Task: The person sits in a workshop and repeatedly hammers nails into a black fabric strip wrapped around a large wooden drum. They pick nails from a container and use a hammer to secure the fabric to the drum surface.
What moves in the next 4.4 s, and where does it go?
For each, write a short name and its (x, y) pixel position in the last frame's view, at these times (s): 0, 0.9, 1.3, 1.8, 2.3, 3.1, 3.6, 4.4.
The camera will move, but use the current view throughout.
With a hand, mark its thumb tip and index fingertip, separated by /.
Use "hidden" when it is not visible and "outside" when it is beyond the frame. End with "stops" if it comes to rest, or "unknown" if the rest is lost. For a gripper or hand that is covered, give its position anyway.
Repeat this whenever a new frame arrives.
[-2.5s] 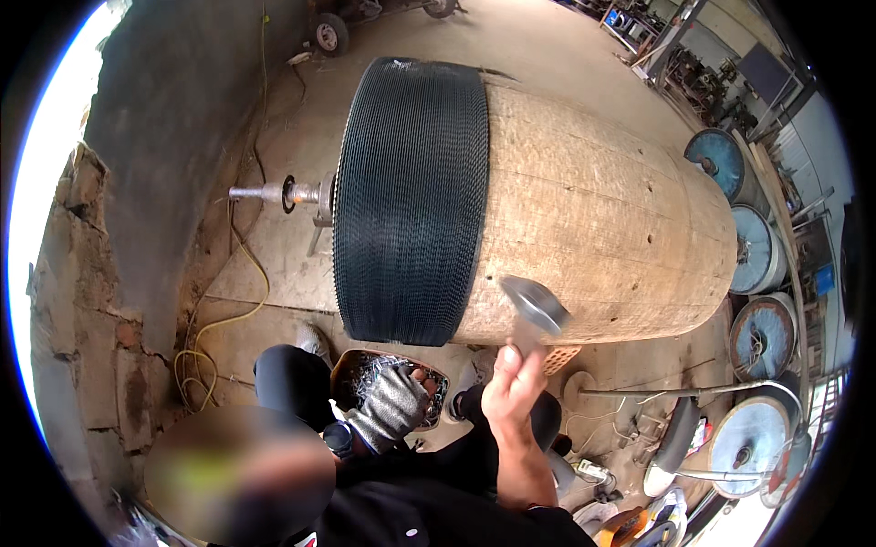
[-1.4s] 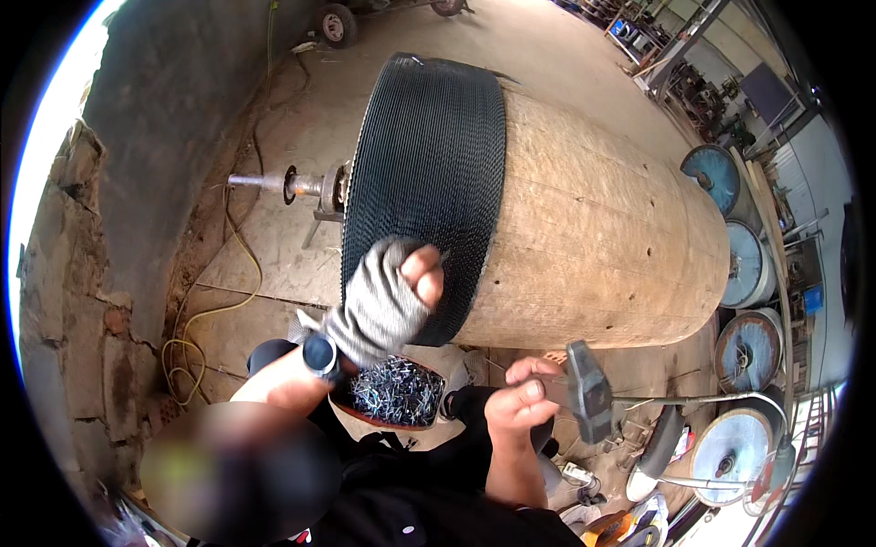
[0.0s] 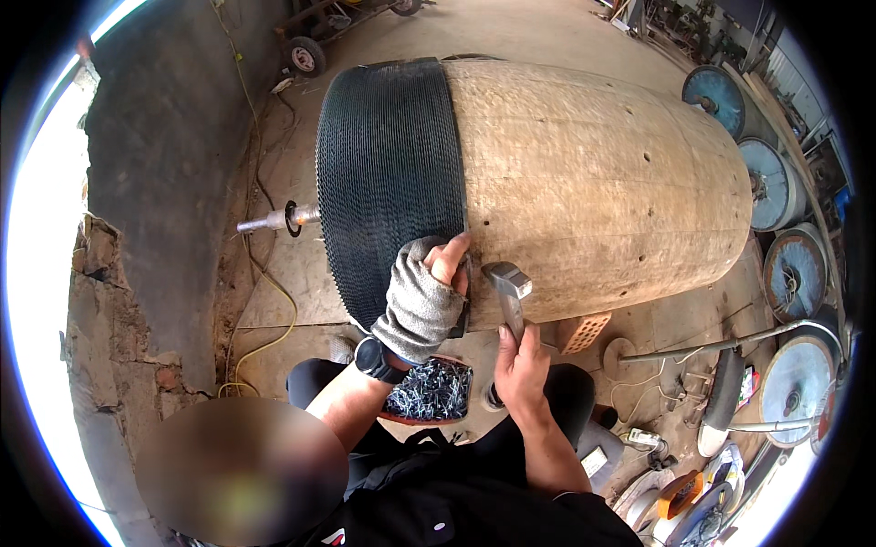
steel hammer with wooden handle: (509, 293) (529, 274) (519, 275) (521, 268) (525, 266) (624, 348) (526, 260) (567, 291)
large wooden drum wrapped with black strip: (527, 191) (527, 191) (527, 191) (527, 191) (527, 191) (527, 191) (527, 191) (517, 173)
left hand: (456, 273)/(468, 235) (455, 249)/(456, 204) (449, 254)/(460, 209) (468, 247)/(459, 192) (464, 382)/(460, 369) (464, 388)/(449, 396) (459, 374)/(458, 358) (391, 230)/(394, 200)
right hand: (501, 332)/(516, 327) (513, 314)/(525, 301) (509, 319)/(520, 306) (511, 311)/(521, 305) (521, 312)/(523, 313) (551, 346)/(543, 330) (516, 305)/(520, 316) (528, 322)/(533, 315)

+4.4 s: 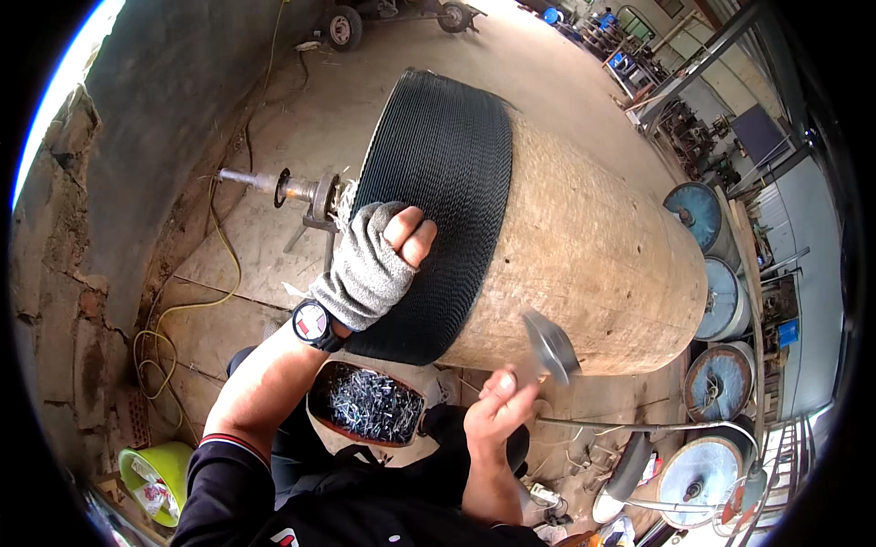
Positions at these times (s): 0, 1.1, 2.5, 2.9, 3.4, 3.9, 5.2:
steel hammer with wooden handle: (545, 353) (479, 337) (492, 317) (515, 332) (582, 422) (501, 318) (486, 338)
large wooden drum wrapped with black strip: (527, 232) (515, 253) stops
left hand: (410, 246)/(435, 221) (450, 309)/(481, 282) (417, 400)/(426, 380) (395, 395)/(377, 390) (402, 422)/(402, 416) (407, 316)/(444, 289) (449, 309)/(474, 301)
right hand: (504, 371)/(505, 365) (472, 364)/(484, 366) (478, 354)/(490, 348) (501, 366)/(497, 368) (521, 400)/(515, 384) (491, 355)/(490, 362) (471, 368)/(477, 371)

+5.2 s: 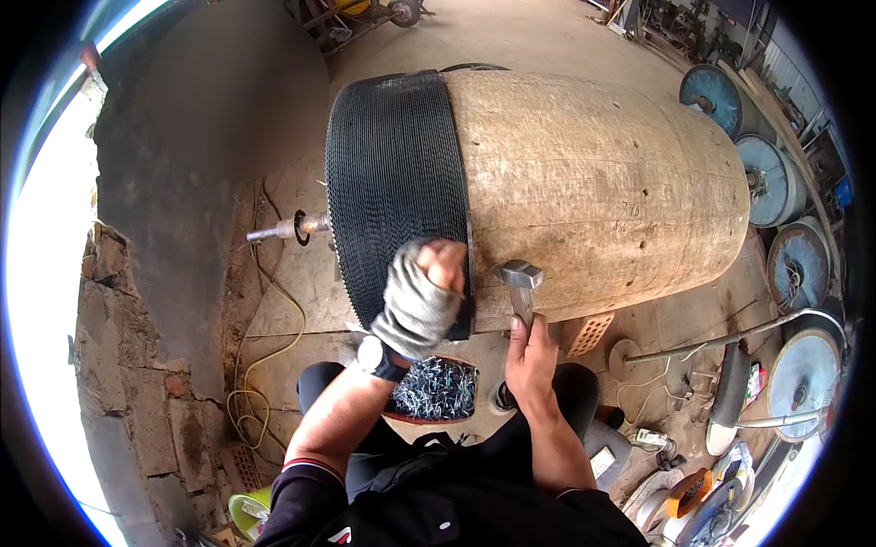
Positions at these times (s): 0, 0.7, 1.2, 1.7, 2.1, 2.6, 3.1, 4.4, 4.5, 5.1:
steel hammer with wooden handle: (520, 286) (518, 287) (553, 296) (523, 278) (528, 284) (607, 340) (534, 275) (517, 300) stops
left hand: (453, 265)/(464, 246) (480, 259)/(471, 229) (478, 319)/(467, 275) (446, 375)/(430, 376) (448, 377)/(429, 375) (456, 378)/(433, 376) (472, 386)/(460, 386) (456, 277)/(473, 257) (468, 293)/(483, 268) (477, 283)/(476, 249)
right hand: (513, 320)/(523, 323) (510, 319)/(521, 317) (529, 321)/(538, 312) (520, 317)/(526, 317) (521, 325)/(525, 326) (543, 335)/(541, 330) (522, 314)/(532, 317) (508, 335)/(520, 331) stops

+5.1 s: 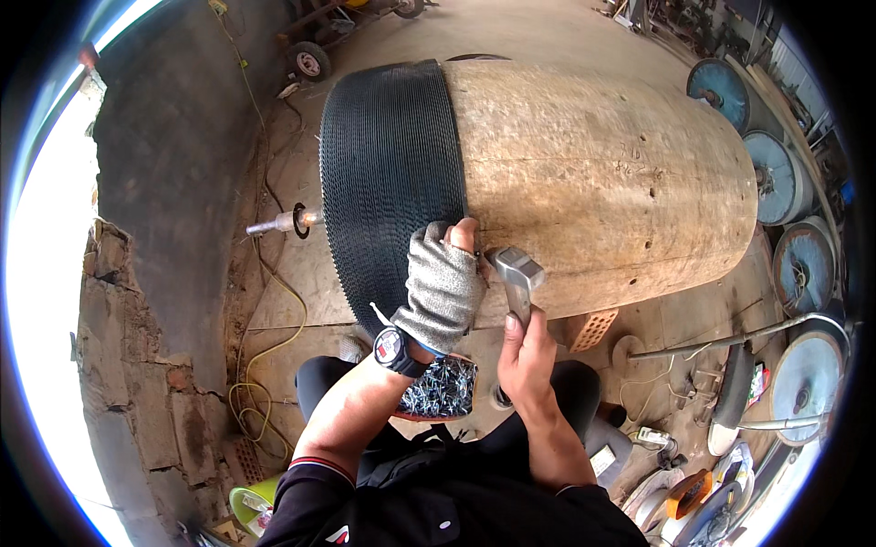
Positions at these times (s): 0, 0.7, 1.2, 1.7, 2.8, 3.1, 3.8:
steel hammer with wooden handle: (516, 279) (513, 275) (610, 368) (515, 269) (519, 279) (525, 273) (517, 286)
left hand: (471, 260)/(469, 221) (464, 381)/(461, 367) (446, 368)/(433, 386) (463, 381)/(445, 376) (400, 224)/(408, 193) (395, 211)/(403, 182) (458, 266)/(464, 237)
right hand: (505, 319)/(518, 313) (511, 316)/(522, 315) (538, 340)/(538, 328) (512, 322)/(523, 323) (512, 316)/(523, 321) (512, 315)/(528, 306) (509, 326)/(520, 320)

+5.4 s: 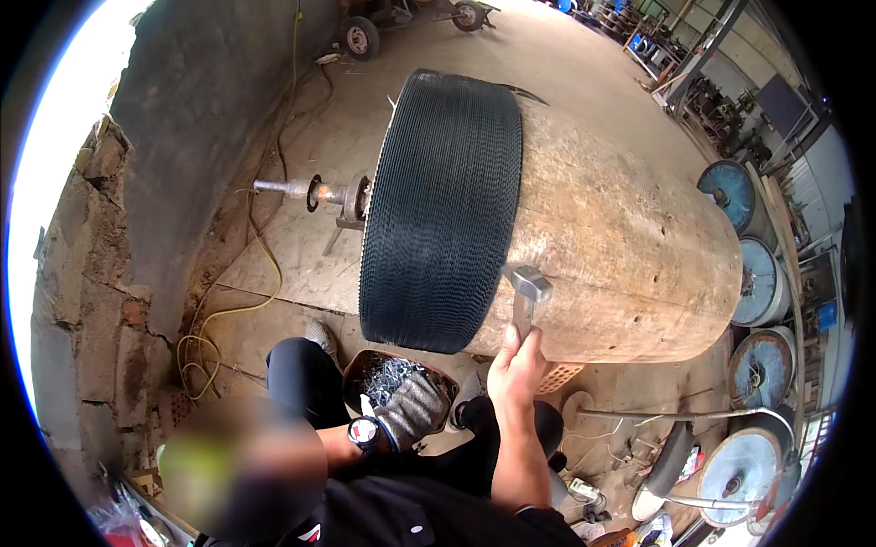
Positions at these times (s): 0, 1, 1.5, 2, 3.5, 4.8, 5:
steel hammer with wooden handle: (527, 294) (529, 299) (570, 354) (514, 317) (577, 341) (535, 306) (573, 343)
left hand: (423, 386)/(403, 386) (432, 232)/(447, 207) (423, 208)/(443, 188) (482, 287)/(499, 269) (425, 392)/(408, 385) (443, 247)/(461, 223) (444, 246)/(462, 223)
right hand: (520, 347)/(523, 351) (520, 340)/(525, 345) (527, 350)/(527, 351) (503, 350)/(509, 352) (544, 368)/(538, 356) (520, 348)/(523, 350) (523, 349)/(530, 353)

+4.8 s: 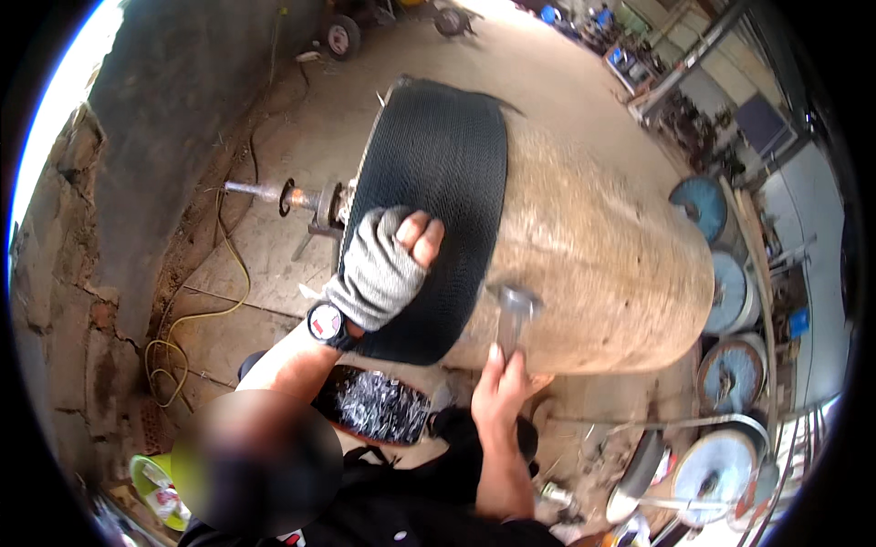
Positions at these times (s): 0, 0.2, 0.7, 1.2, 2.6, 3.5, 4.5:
steel hammer with wooden handle: (515, 310) (555, 348) (547, 337) (491, 326) (550, 365) (516, 333) (539, 371)
large wooden drum wrapped with black strip: (524, 238) (524, 234) (525, 240) (525, 251) (525, 251) (525, 251) (518, 255)
left hand: (422, 247)/(444, 222) (424, 247)/(446, 223) (422, 233)/(445, 211) (461, 304)/(482, 292) (391, 402)/(385, 398) (428, 359)/(442, 343) (403, 238)/(424, 211)
right hand: (500, 354)/(503, 356) (504, 355)/(510, 359) (514, 364)/(511, 360) (476, 360)/(487, 357) (499, 364)/(499, 363) (499, 368)/(498, 371) (504, 376)/(499, 372)

